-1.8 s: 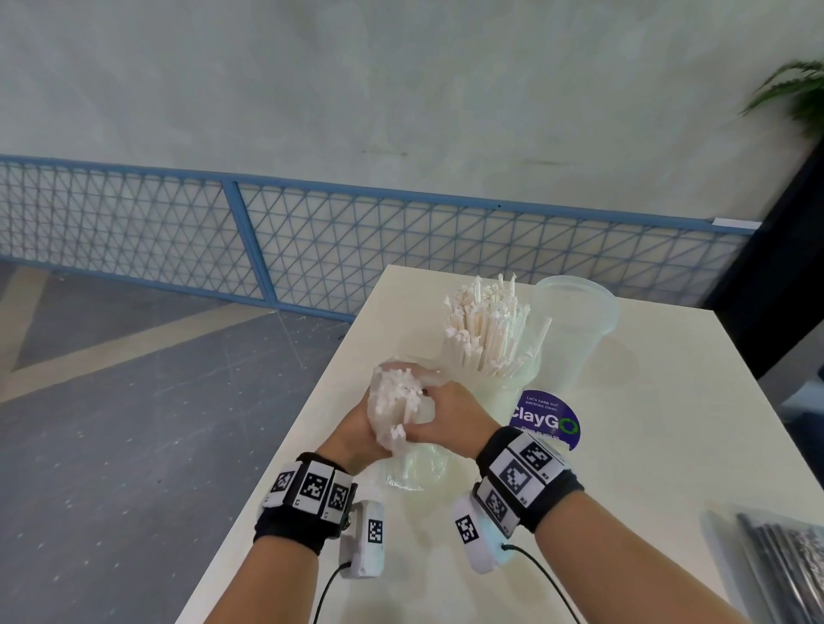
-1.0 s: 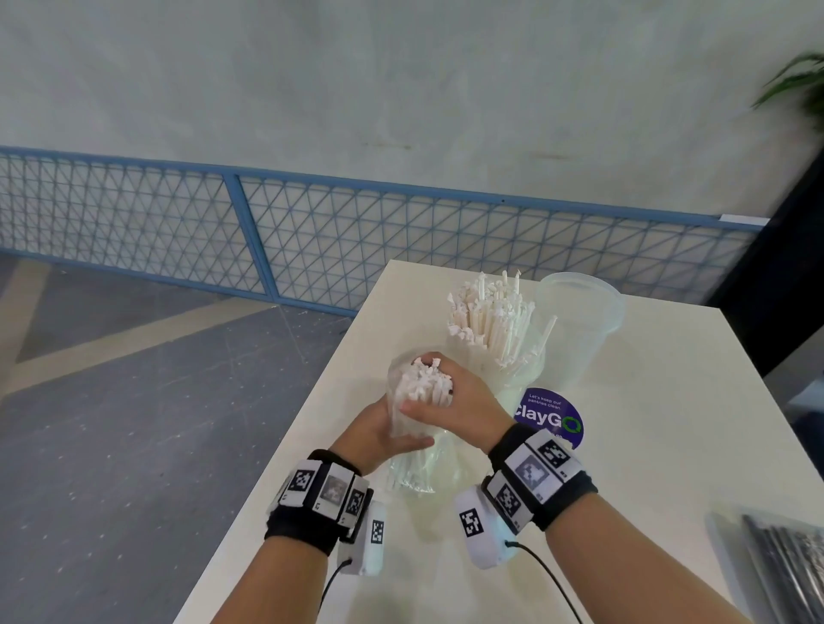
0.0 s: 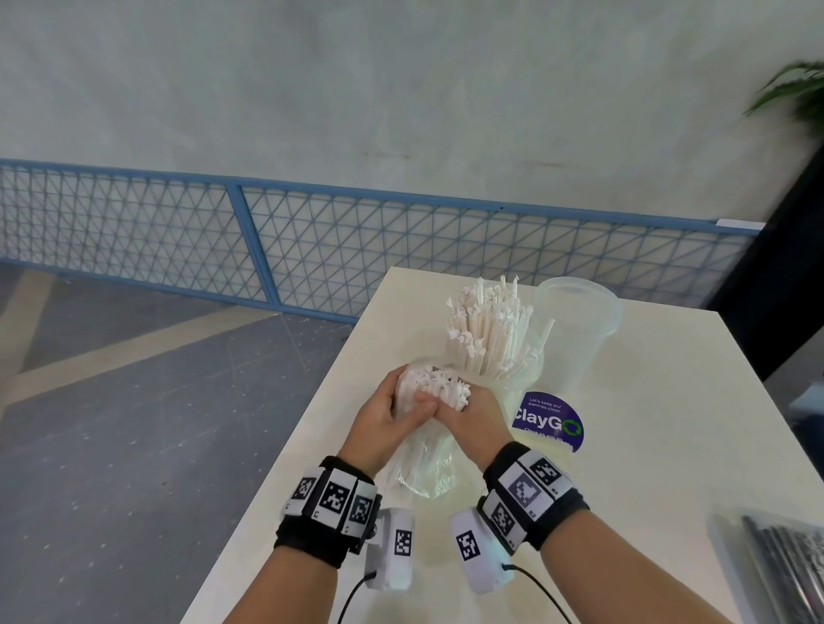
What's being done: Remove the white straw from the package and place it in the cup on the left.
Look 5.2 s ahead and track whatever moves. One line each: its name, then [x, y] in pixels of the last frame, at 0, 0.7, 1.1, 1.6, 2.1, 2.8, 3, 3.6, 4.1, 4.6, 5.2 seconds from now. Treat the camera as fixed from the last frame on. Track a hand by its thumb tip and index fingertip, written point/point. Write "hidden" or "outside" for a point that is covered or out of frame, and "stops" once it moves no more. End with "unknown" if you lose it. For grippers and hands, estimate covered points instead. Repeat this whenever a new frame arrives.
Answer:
thick bundle of white wrapped straws: [436, 392] [460, 378] [473, 371] [518, 334] [576, 262] [595, 256] [578, 271] [496, 315] hidden hidden hidden
thin bundle of white wrapped straws: hidden [409, 405] [417, 421] [399, 408] [363, 396] [369, 391] [371, 391] [372, 387] [390, 398] [417, 420] [452, 382]
clear plastic straw bag: [426, 461] [421, 473] [431, 486] [427, 471] [408, 449] [418, 429] [420, 429] [424, 420] [422, 432] [421, 450] [425, 447]
left hand: [437, 402]/[423, 366] [440, 429]/[426, 389] [457, 446]/[447, 407] [431, 427]/[420, 413] [392, 399]/[384, 393] [401, 387]/[389, 382] [406, 388]/[389, 381] [407, 380]/[393, 374] [434, 416]/[407, 379] [457, 480]/[410, 372] [439, 454]/[423, 423]
right hand: [417, 393]/[418, 382] [467, 319]/[462, 325] [455, 347]/[450, 329] [530, 281]/[533, 281] [568, 213]/[579, 215] [580, 211]/[589, 222] [552, 245]/[558, 252] [465, 327]/[488, 328] [434, 372]/[422, 367] [408, 455]/[411, 423] [456, 327]/[447, 353]

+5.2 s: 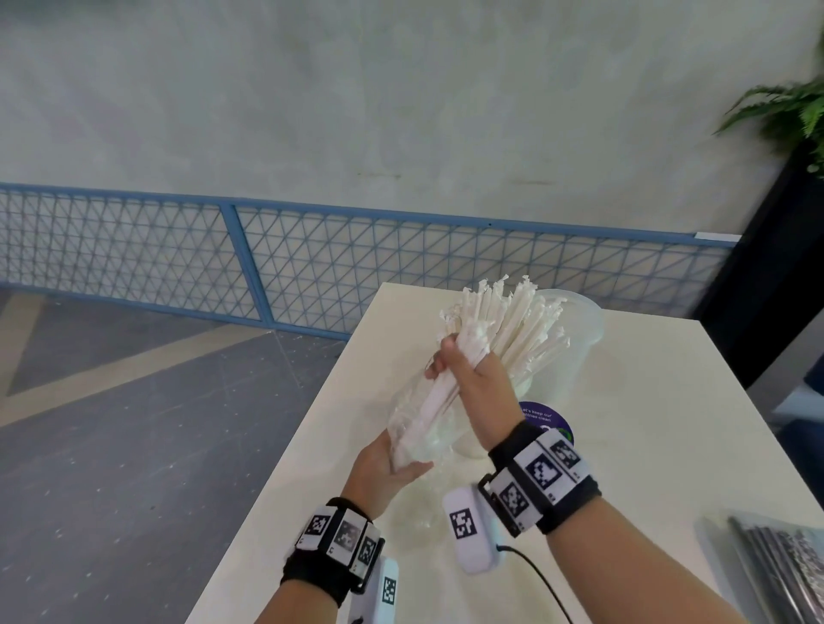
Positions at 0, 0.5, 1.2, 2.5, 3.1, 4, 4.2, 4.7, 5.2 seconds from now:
thin bundle of white wrapped straws: [442, 390] [527, 307] [497, 329] hidden hidden hidden hidden hidden hidden
clear plastic straw bag: [418, 457] [418, 431] [382, 420] [424, 469] [401, 468] [430, 497] stops
left hand: [432, 463]/[416, 433] [410, 453]/[404, 438] [369, 421]/[380, 436] [382, 444]/[369, 451] [334, 445]/[341, 434] [411, 551]/[390, 464] [394, 555]/[373, 463] [451, 401]/[421, 307] [501, 388]/[484, 334]
right hand: [445, 337]/[436, 362] [550, 240]/[540, 270] [465, 330]/[477, 332] [475, 459]/[474, 461] [440, 524]/[458, 450] [462, 561]/[489, 488] [474, 569]/[503, 488] [500, 393]/[559, 329] [459, 363]/[487, 312]

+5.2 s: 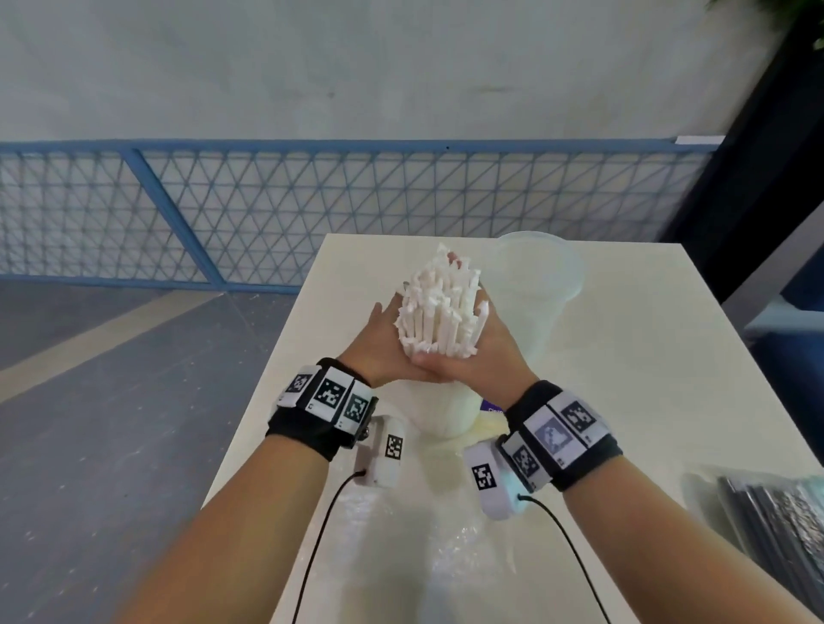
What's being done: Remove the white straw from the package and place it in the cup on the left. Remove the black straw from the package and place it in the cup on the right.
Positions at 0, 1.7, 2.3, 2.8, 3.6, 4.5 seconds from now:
translucent plastic cup: [532, 289] [532, 289] hidden hidden [605, 395] [605, 395]
plastic package of black straws: [775, 525] [775, 525] [775, 525] [775, 525] hidden outside

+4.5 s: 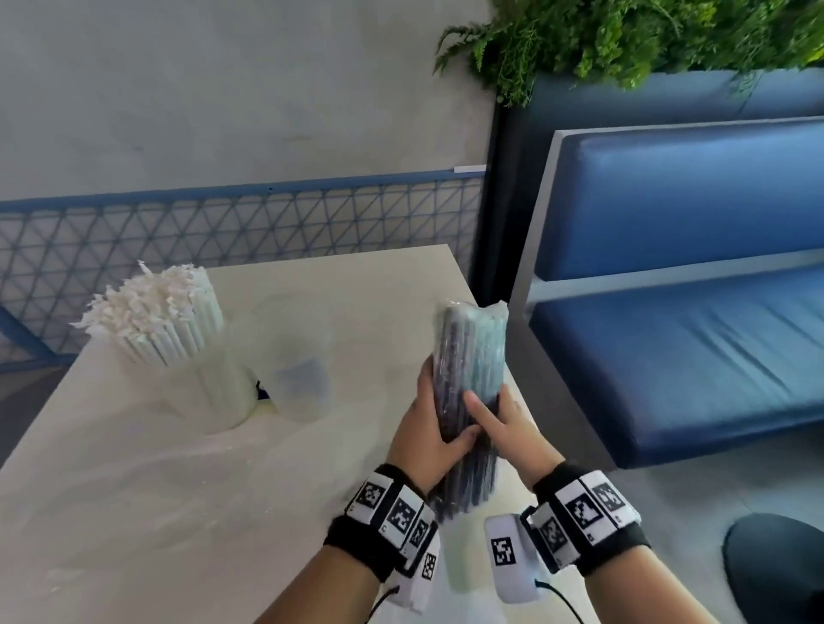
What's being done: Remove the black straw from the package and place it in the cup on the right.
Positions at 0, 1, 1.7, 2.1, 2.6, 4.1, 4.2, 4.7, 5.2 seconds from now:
plastic package of black straws: [467, 401] [298, 447] [288, 442] [286, 443] [286, 442] [257, 445] [253, 445] [198, 404] [131, 439]
left hand: [477, 421]/[435, 352] [302, 426]/[268, 376] [305, 432]/[256, 386] [301, 431]/[255, 380] [299, 431]/[252, 379] [278, 432]/[226, 386] [279, 434]/[232, 391] [216, 420]/[181, 353] [160, 452]/[126, 385]
right hand: [457, 391]/[471, 383] [355, 384]/[364, 362] [339, 359]/[330, 366] [338, 358]/[331, 363] [340, 364]/[339, 348] [295, 349]/[304, 356] [280, 357]/[279, 368] [227, 296]/[213, 302] [130, 393]/[128, 360]

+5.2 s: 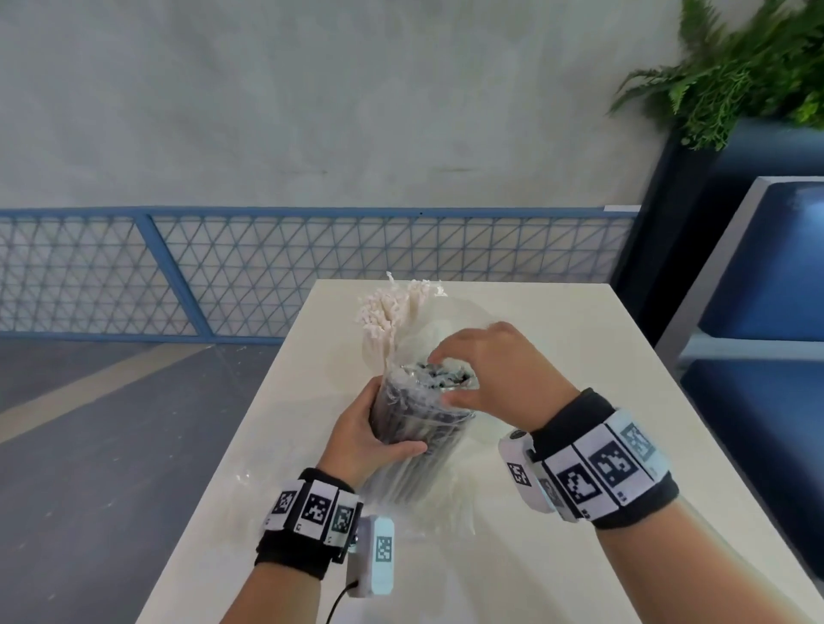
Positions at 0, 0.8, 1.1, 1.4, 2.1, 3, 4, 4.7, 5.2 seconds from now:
plastic package of black straws: [416, 431] [424, 428] [430, 424] [430, 422] [426, 424] [427, 422] [427, 427] [434, 419] [434, 420]
bundle of black wrapped straws: hidden hidden [448, 360] [465, 326] [459, 331] [470, 298] [513, 253] [493, 275] [573, 237]
left hand: [422, 447]/[406, 382] [437, 439]/[418, 386] [436, 440]/[416, 386] [432, 440]/[410, 387] [441, 434]/[417, 364] [449, 399]/[410, 349] [435, 400]/[405, 357] [427, 346]/[419, 333] [415, 350]/[408, 338]
right hand: [433, 392]/[424, 361] [455, 377]/[438, 370] [460, 360]/[454, 363] [469, 303]/[469, 304] [440, 356]/[455, 332] [455, 289]/[468, 280] [477, 239]/[487, 229] [441, 299]/[446, 288] [529, 230]/[534, 230]

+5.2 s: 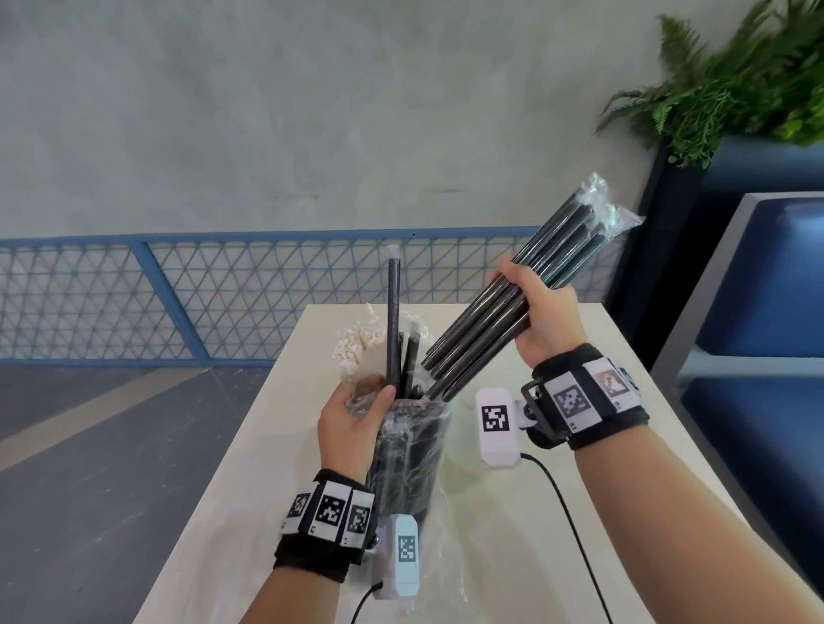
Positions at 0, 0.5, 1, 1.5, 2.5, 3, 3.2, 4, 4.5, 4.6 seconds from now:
plastic package of black straws: [411, 463] [402, 455] [410, 453] [411, 456] [405, 465] [401, 463] [393, 460] stops
bundle of black wrapped straws: [521, 296] [605, 265] [596, 268] [461, 377] stops
left hand: [392, 388]/[384, 377] [383, 380]/[375, 372] [390, 379]/[382, 372] [389, 384]/[381, 372] [407, 433]/[387, 398] [406, 451]/[384, 412] [413, 463]/[380, 404] [412, 468]/[387, 409] [406, 480]/[388, 421] [406, 482]/[389, 423]
right hand: [502, 265]/[507, 265] [586, 236]/[586, 242] [560, 252]/[584, 246] [468, 323]/[506, 295] [429, 398]/[422, 375] [429, 402]/[444, 365] [419, 418]/[428, 407] [416, 428]/[425, 371] [390, 447]/[401, 385] [392, 445]/[398, 399]

